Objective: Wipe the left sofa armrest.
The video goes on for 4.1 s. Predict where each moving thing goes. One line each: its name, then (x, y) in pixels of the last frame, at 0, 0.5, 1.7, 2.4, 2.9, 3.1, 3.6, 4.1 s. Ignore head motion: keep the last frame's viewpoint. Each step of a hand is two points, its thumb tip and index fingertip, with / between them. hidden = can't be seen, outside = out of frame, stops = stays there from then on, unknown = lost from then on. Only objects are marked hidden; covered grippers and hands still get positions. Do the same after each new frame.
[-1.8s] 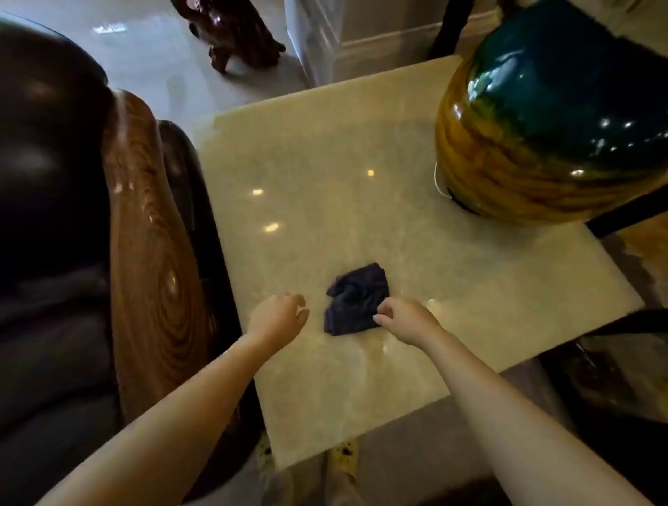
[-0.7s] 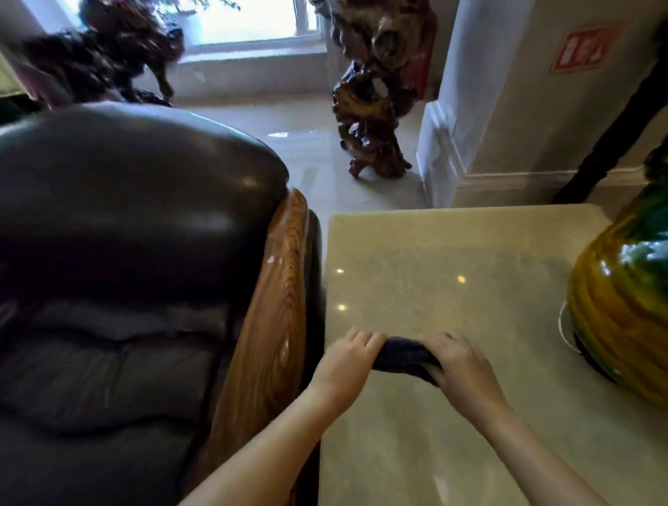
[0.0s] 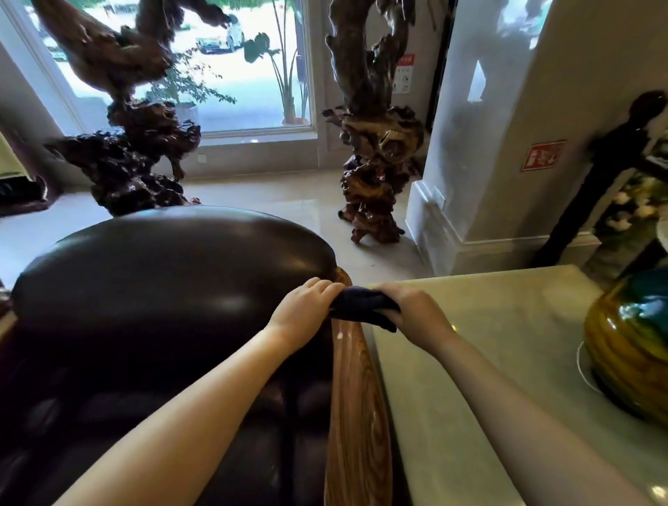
dark blue rag: (363, 306) (362, 306) (342, 336) (343, 349) (339, 311) (337, 339) (345, 353) (350, 354)
left hand: (330, 307)/(341, 284) (339, 316)/(339, 286) (371, 421)/(376, 390) (370, 422)/(375, 392) (370, 423)/(376, 391) (370, 423)/(375, 391) (331, 362)/(340, 342) (341, 356)/(346, 343)
right hand: (376, 307)/(367, 290) (366, 303)/(367, 301) (340, 356)/(335, 341) (346, 368)/(338, 352) (340, 330)/(334, 314) (344, 359)/(334, 345) (350, 380)/(347, 353) (359, 360)/(357, 346)

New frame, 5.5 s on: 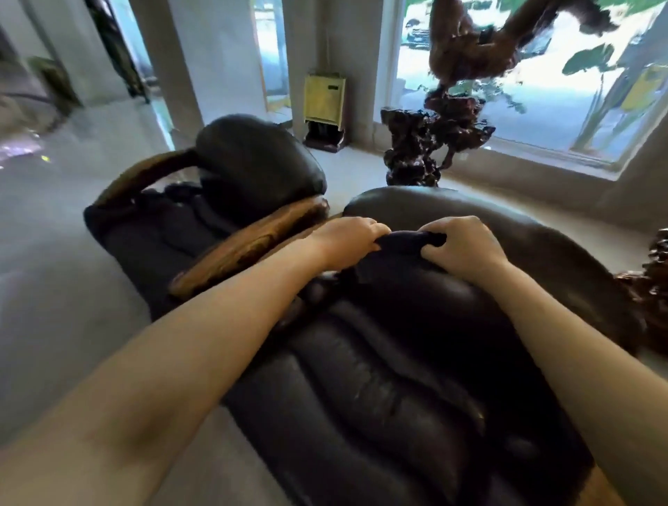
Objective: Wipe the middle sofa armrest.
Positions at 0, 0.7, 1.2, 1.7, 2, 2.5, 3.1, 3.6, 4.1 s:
dark blue rag: (401, 250) (161, 223) (191, 195) (230, 191) (257, 196) (300, 215) (307, 228) (307, 228) (318, 225)
left hand: (380, 245)/(388, 234) (142, 218)/(153, 215) (177, 192)/(188, 184) (220, 188)/(233, 182) (249, 193)/(262, 187) (290, 212)/(301, 207) (272, 273)/(287, 272) stops
right hand: (424, 247)/(414, 233) (177, 214)/(172, 211) (201, 192)/(198, 189) (236, 190)/(239, 185) (261, 196)/(265, 191) (302, 219)/(308, 213) (303, 236)/(312, 232) (300, 236)/(309, 228) (312, 233)/(321, 224)

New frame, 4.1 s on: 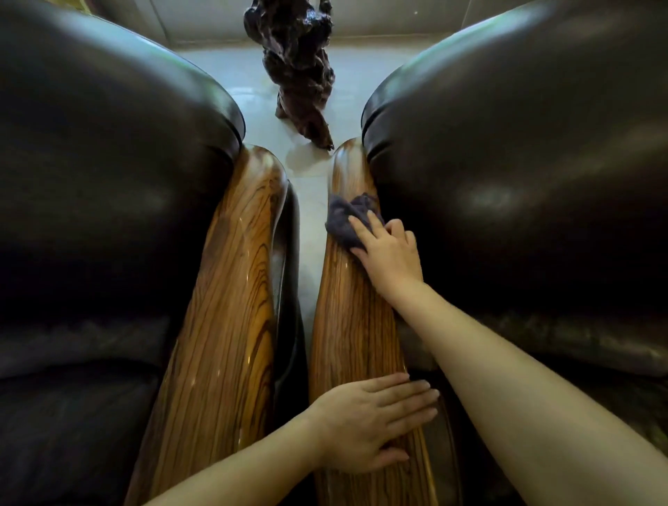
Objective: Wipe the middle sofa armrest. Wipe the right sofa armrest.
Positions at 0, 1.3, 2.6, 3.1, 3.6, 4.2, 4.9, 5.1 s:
dark blue rag: (351, 219) (353, 285) (403, 242) hidden hidden hidden hidden hidden
left hand: (407, 443)/(432, 401) (401, 440)/(427, 404) (349, 238)/(377, 206) unknown
right hand: (353, 245)/(356, 212) (359, 323)/(356, 282) (450, 243)/(438, 202) unknown

